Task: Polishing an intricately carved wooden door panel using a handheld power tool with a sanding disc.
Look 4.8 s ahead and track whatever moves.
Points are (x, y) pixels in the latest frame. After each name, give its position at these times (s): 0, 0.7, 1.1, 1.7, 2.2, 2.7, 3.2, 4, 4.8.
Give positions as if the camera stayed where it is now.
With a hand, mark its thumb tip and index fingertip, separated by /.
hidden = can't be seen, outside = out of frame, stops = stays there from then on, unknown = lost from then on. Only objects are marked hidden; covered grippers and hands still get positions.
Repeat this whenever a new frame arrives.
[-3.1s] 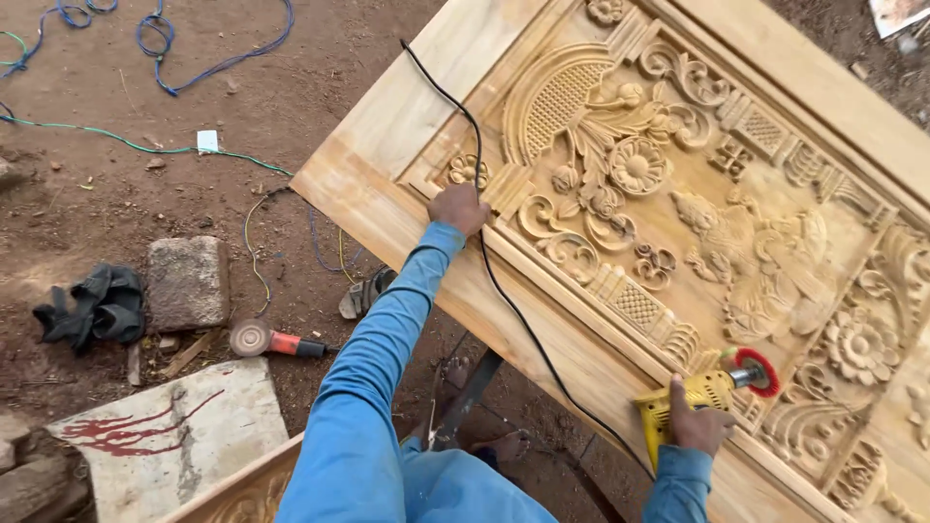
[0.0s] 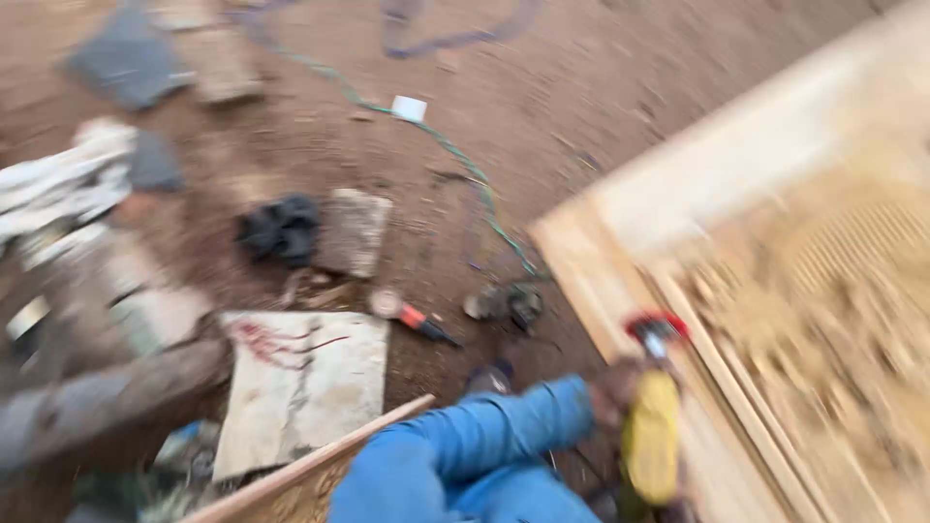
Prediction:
yellow corded power drill with red sanding disc: (652, 421) outside (691, 416) (653, 391) (659, 376) (658, 366) (657, 359) (646, 341) (663, 349)
left hand: (670, 377)/(678, 395) outside (741, 409)/(722, 399) (720, 382)/(697, 367) (721, 379)/(697, 367) (720, 364)/(695, 355) (713, 353)/(688, 343) (709, 327)/(679, 323) (661, 384)/(710, 354)
right hand: (615, 503)/(636, 465) outside (629, 415)/(650, 414) (567, 395)/(579, 394) (583, 372)/(606, 372) (572, 360)/(600, 367) (577, 354)/(608, 358) (567, 340)/(595, 343) (581, 330)/(616, 352)

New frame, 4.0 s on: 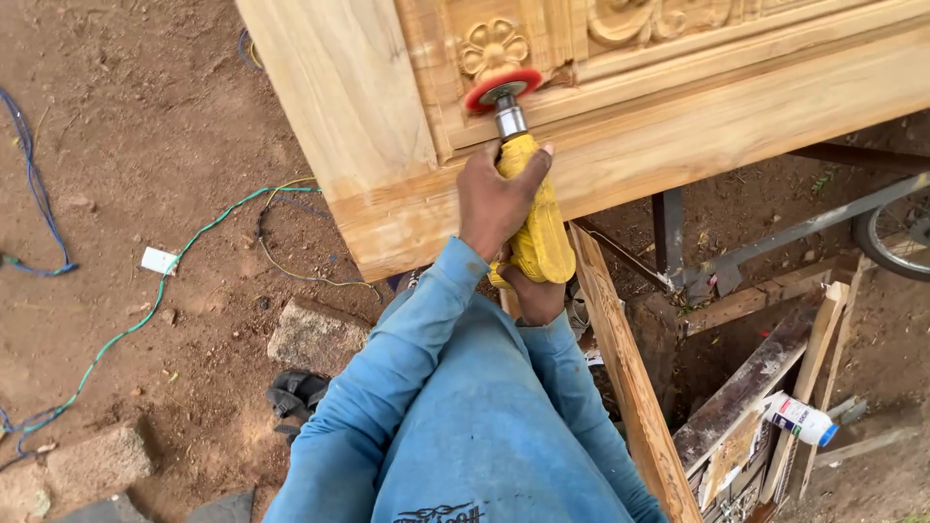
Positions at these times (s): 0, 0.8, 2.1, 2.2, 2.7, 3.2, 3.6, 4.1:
yellow corded power drill with red sanding disc: (532, 198) (548, 190) (582, 177) (602, 175) (577, 185) (579, 168) (623, 114) (626, 71)
left hand: (547, 149)/(525, 163) (595, 261)/(581, 177) (638, 268)/(606, 204) (660, 267)/(615, 202) (636, 263)/(596, 207) (659, 256)/(611, 183) (715, 198)/(657, 128) (740, 140)/(661, 87)
right hand: (501, 268)/(513, 234) (495, 254)/(529, 209) (549, 255)/(590, 204) (568, 252)/(601, 200) (539, 256)/(575, 208) (561, 247)/(567, 211) (599, 205)/(600, 186) (615, 171)/(613, 154)

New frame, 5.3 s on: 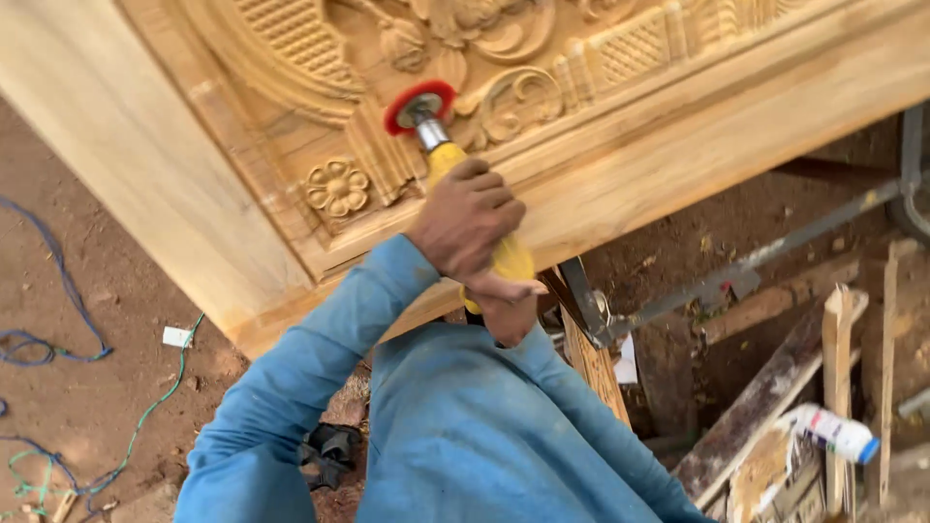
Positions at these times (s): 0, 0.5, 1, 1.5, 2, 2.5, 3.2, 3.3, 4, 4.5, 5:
yellow corded power drill with red sanding disc: (471, 203) (519, 175) (515, 174) (476, 132) (470, 158) (431, 182) (370, 151) (347, 164) (603, 155) (512, 212) (562, 205)
left hand: (528, 295)/(494, 224) (577, 260)/(537, 192) (572, 264)/(531, 197) (530, 220)/(484, 150) (512, 245)/(475, 174) (474, 273)/(440, 200) (407, 224)/(379, 168) (405, 256)/(372, 187) (664, 242)/(633, 174) (604, 290)/(562, 227) (646, 274)/(602, 218)
right hand: (489, 297)/(493, 281) (510, 258)/(525, 230) (508, 260)/(523, 228) (477, 240)/(478, 225) (476, 255)/(490, 218) (444, 265)/(453, 234) (418, 245)/(421, 227) (388, 252)/(397, 207) (576, 239)/(590, 230) (530, 279)/(537, 240) (553, 293)/(556, 264)

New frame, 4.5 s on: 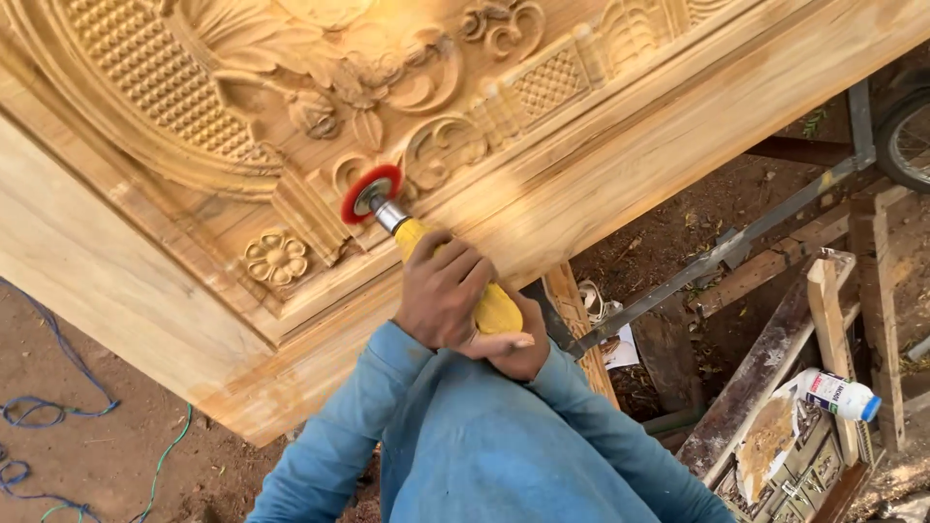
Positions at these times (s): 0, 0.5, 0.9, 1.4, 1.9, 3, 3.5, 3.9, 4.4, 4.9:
yellow corded power drill with red sanding disc: (443, 264) (495, 247) (517, 241) (562, 184) (555, 159) (668, 137) (699, 80) (736, 84) (740, 93) (684, 56)
left hand: (533, 343)/(488, 281) (575, 318)/(530, 262) (590, 310)/(554, 254) (654, 250)/(606, 201) (646, 207)/(593, 176) (784, 197)/(707, 171) (807, 127)/(727, 115) (860, 139)/(764, 122) (863, 149)/(770, 130) (828, 88)/(732, 84)
right hand: (476, 322)/(480, 280) (503, 329)/(503, 300) (529, 306)/(528, 276) (565, 260)/(574, 236) (558, 243)/(570, 219) (626, 232)/(643, 202) (661, 180)/(675, 151) (688, 190)/(697, 162) (691, 197)/(696, 172) (647, 172)/(655, 145)

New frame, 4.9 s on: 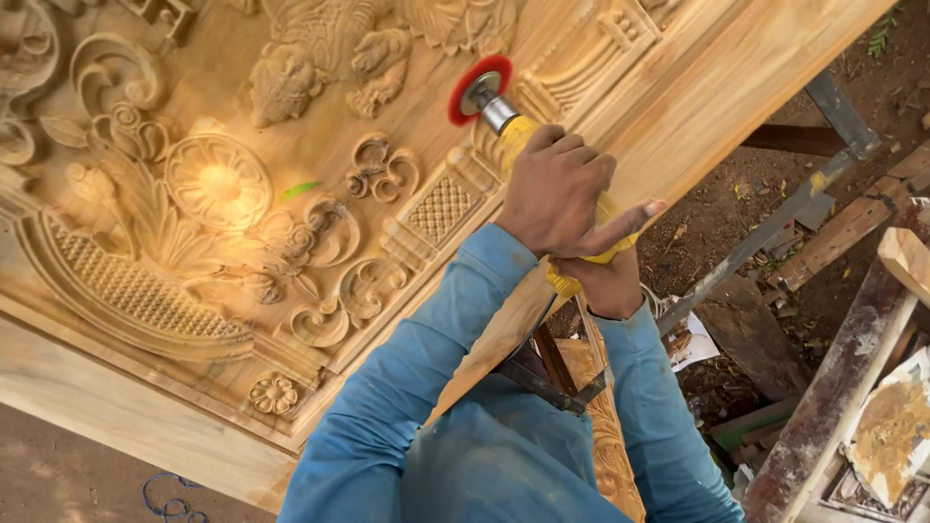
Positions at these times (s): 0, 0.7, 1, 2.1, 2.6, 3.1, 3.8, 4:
yellow corded power drill with red sanding disc: (546, 169) (626, 137) (660, 96) (469, 220) (405, 273) (408, 309) (324, 334) (331, 345)
left hand: (654, 210)/(589, 195) (738, 174)/(659, 173) (783, 128)/(694, 126) (538, 270)/(499, 249) (444, 346)/(418, 314) (435, 406)/(412, 363) (337, 425)/(330, 385) (341, 430)/(331, 392)
right hand: (558, 265)/(561, 236) (614, 238)/(629, 202) (638, 195)/(652, 159) (491, 292)/(495, 264) (444, 333)/(448, 306) (455, 366)/(467, 333) (388, 375)/(396, 344) (390, 382)/(395, 357)

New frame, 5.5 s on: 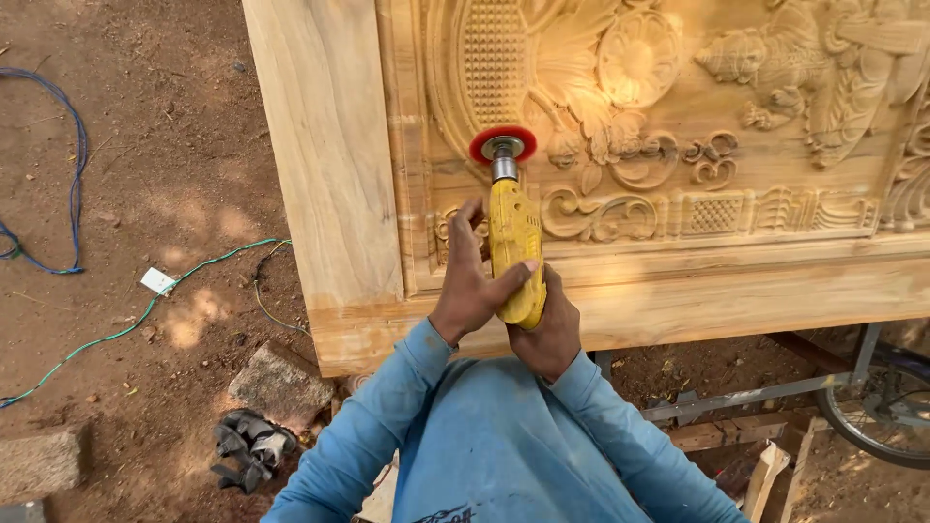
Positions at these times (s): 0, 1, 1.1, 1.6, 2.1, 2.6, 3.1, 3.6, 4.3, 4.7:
yellow corded power drill with red sanding disc: (513, 237) (545, 81) (547, 96) (558, 115) (581, 153) (575, 125) (553, 105) (597, 161) (540, 129) (548, 137)
left hand: (538, 270)/(496, 198) (636, 89)/(608, 69) (637, 91)/(609, 75) (658, 92)/(613, 93) (689, 116)/(635, 122) (683, 110)/(634, 104) (653, 87)/(611, 87) (698, 128)/(650, 135) (626, 130)/(603, 117) (634, 131)/(605, 121)
right hand: (508, 308)/(532, 266) (608, 163)/(595, 139) (615, 167)/(603, 137) (628, 175)/(612, 155) (668, 191)/(648, 172) (648, 179)/(628, 163) (631, 159)/(617, 151) (683, 206)/(663, 185) (614, 188)/(603, 165) (617, 196)/(608, 162)

